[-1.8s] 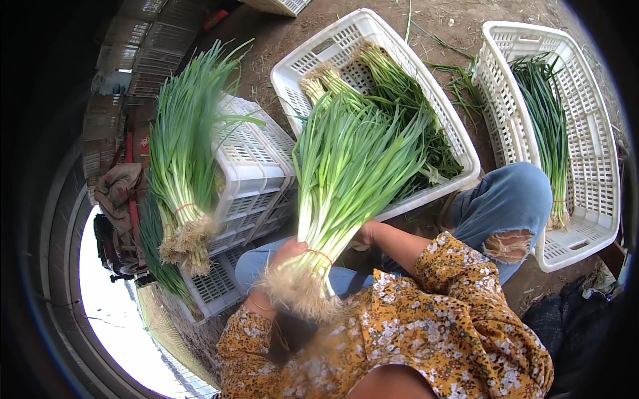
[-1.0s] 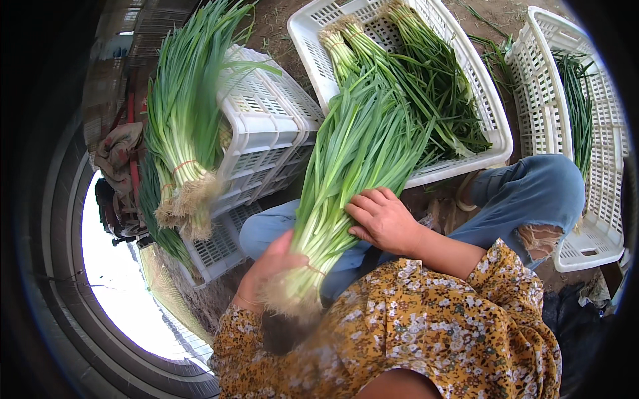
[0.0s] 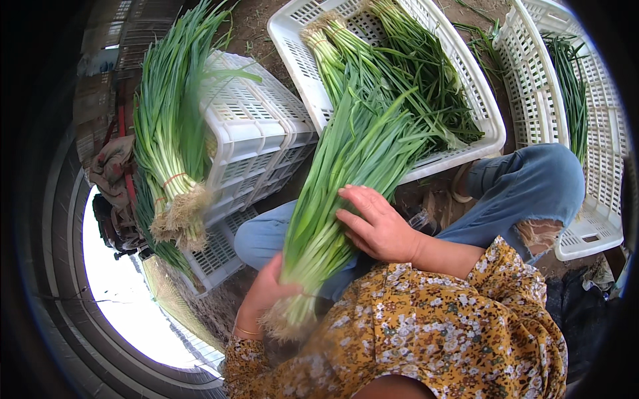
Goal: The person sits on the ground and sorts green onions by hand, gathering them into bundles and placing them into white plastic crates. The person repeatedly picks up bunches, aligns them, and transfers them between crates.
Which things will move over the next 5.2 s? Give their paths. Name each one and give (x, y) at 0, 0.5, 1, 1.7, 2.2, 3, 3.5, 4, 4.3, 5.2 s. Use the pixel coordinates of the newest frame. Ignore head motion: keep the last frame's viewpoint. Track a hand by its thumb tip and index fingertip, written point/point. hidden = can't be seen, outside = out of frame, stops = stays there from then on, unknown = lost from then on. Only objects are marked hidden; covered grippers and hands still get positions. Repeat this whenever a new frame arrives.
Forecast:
large banded bundle of green onions: (339, 190) (334, 197) (337, 199) (341, 201) (352, 192) (354, 197) (355, 201) (329, 209) (314, 161) (315, 203)
left hand: (303, 288)/(297, 250) (301, 287)/(299, 255) (302, 288)/(301, 254) (310, 288)/(302, 251) (316, 292)/(298, 253) (322, 295)/(302, 253) (323, 296)/(305, 253) (300, 280)/(299, 231) (294, 301)/(262, 222) (291, 276)/(301, 250)
right hand: (352, 233)/(341, 210) (365, 184)/(367, 168) (370, 151)/(369, 156) (380, 207)/(385, 203) (423, 120)/(441, 123) (397, 124)/(415, 126) (409, 127)/(405, 136) (373, 209)/(366, 216) (356, 162)/(314, 158) (351, 227)/(367, 224)

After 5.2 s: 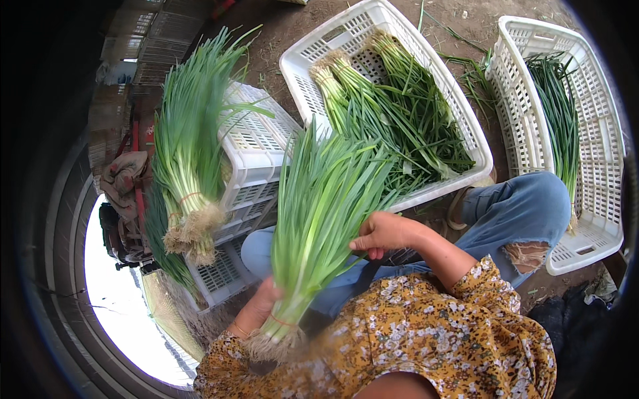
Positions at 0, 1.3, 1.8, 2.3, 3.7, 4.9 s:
large banded bundle of green onions: (318, 224) (335, 217) (332, 219) (334, 220) (338, 218) (351, 223)
left hand: (292, 287)/(303, 268) (341, 271)/(325, 263) (336, 268)/(325, 264) (340, 271)/(333, 267) (323, 262)/(293, 247) (319, 258)/(313, 248)
right hand: (349, 247)/(364, 246) (359, 213)/(366, 206) (354, 230)/(356, 226) (387, 189)/(393, 171) (367, 154)/(368, 149) (382, 221)/(381, 196)

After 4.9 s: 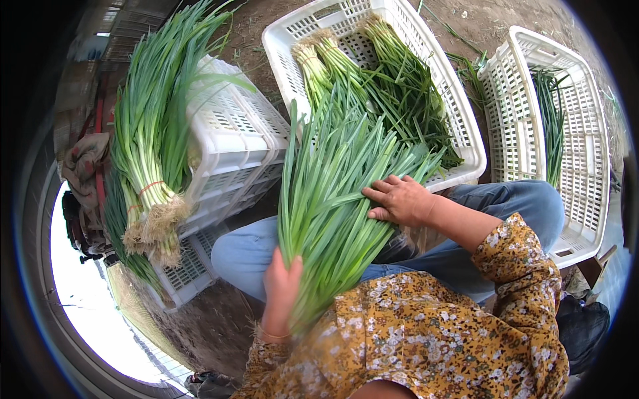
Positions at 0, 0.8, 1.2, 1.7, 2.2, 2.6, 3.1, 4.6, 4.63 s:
large banded bundle of green onions: (334, 219) (352, 217) (351, 211) (348, 208) (348, 199) (333, 197) (345, 176) (337, 205) (337, 206)
left hand: (300, 258)/(291, 246) (322, 238)/(334, 228) (318, 242)/(330, 224) (322, 246)/(331, 223) (322, 252)/(322, 227) (324, 260)/(316, 224) (302, 237)/(304, 215) (301, 245)/(301, 227) (301, 245)/(301, 227)
right hand: (370, 217)/(367, 190) (399, 171)/(398, 166) (396, 173)/(385, 163) (396, 160)/(396, 157) (429, 107)/(433, 89) (363, 207)/(344, 213) (358, 193)/(338, 200) (403, 176)/(407, 183) (403, 175)/(407, 182)

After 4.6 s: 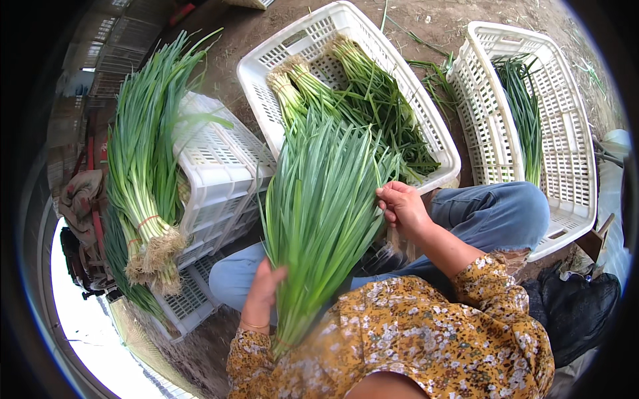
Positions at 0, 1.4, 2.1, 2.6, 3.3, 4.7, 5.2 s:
large banded bundle of green onions: (319, 224) (323, 225) (336, 226) (340, 216) (342, 218) (319, 235) (250, 71)
left hand: (290, 265)/(290, 248) (304, 269)/(293, 242) (323, 277)/(288, 242) (324, 279)/(293, 243) (320, 276)/(293, 242) (287, 239)/(301, 237) (248, 88)/(265, 68)
right hand: (378, 188)/(383, 194) (383, 153)/(383, 159) (297, 209)/(304, 207) (298, 199)/(306, 202) (306, 193)/(310, 198) (331, 288)/(326, 270) (289, 141)/(328, 31)

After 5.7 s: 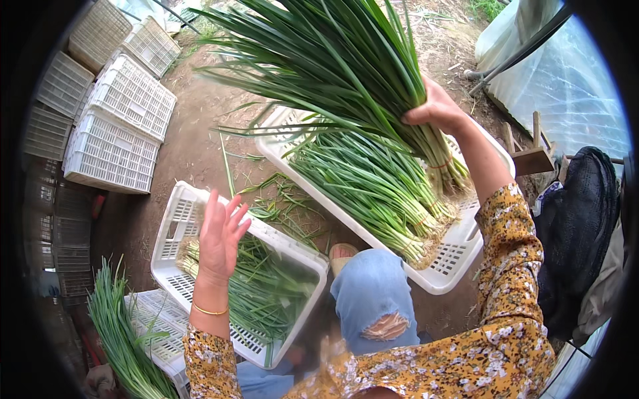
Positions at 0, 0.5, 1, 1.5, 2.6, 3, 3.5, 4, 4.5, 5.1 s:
large banded bundle of green onions: (369, 85) (399, 140) (404, 143) (413, 144) (376, 150) stops
banded bundle of green onions: (250, 254) (250, 254) (250, 254) (250, 254) (204, 253) (141, 281) (250, 313) (249, 306) (242, 310) (250, 306)
left hand: (213, 205)/(217, 192) (252, 258)/(234, 250) (272, 259)/(255, 249) (230, 294)/(222, 294) (175, 248)/(163, 239) (140, 303)/(119, 290) (259, 362)/(241, 355) (255, 357)/(273, 349) (246, 358)/(256, 343) (258, 352)/(264, 338)
right hand: (406, 117)/(395, 73) (435, 167)/(428, 136) (432, 170)/(425, 142) (438, 171)/(438, 149) (381, 143)/(384, 119) (242, 230)/(227, 200) (255, 324)/(248, 334) (265, 327)/(267, 331) (266, 350)/(261, 349) (265, 346)/(274, 336)

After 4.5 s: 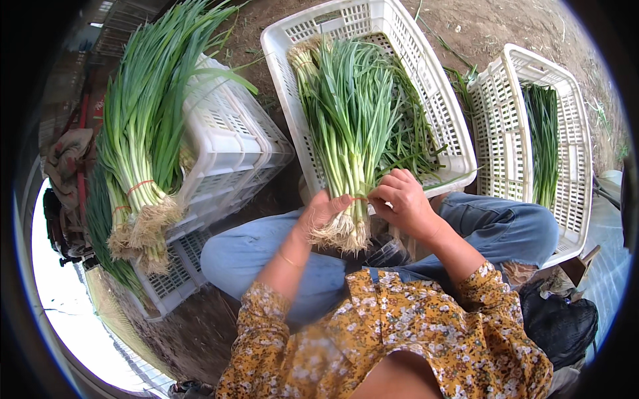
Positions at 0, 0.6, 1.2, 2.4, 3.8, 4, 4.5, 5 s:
banded bundle of green onions: (347, 140) (348, 144) (357, 156) (355, 154) (358, 156) (358, 155) (346, 152) (350, 146)
left hand: (350, 195)/(361, 186) (354, 197)/(360, 186) (362, 211)/(366, 201) (354, 189)/(356, 179) (363, 201)/(358, 184) (362, 199)/(359, 183) (321, 196)/(332, 186) (333, 196)/(359, 191)
right hand: (375, 202)/(374, 197) (360, 196)/(371, 192) (381, 150)/(390, 158) (401, 156)/(405, 156) (373, 169)/(373, 174) (387, 151)/(386, 152) (453, 107)/(459, 102) (384, 151)/(344, 163)

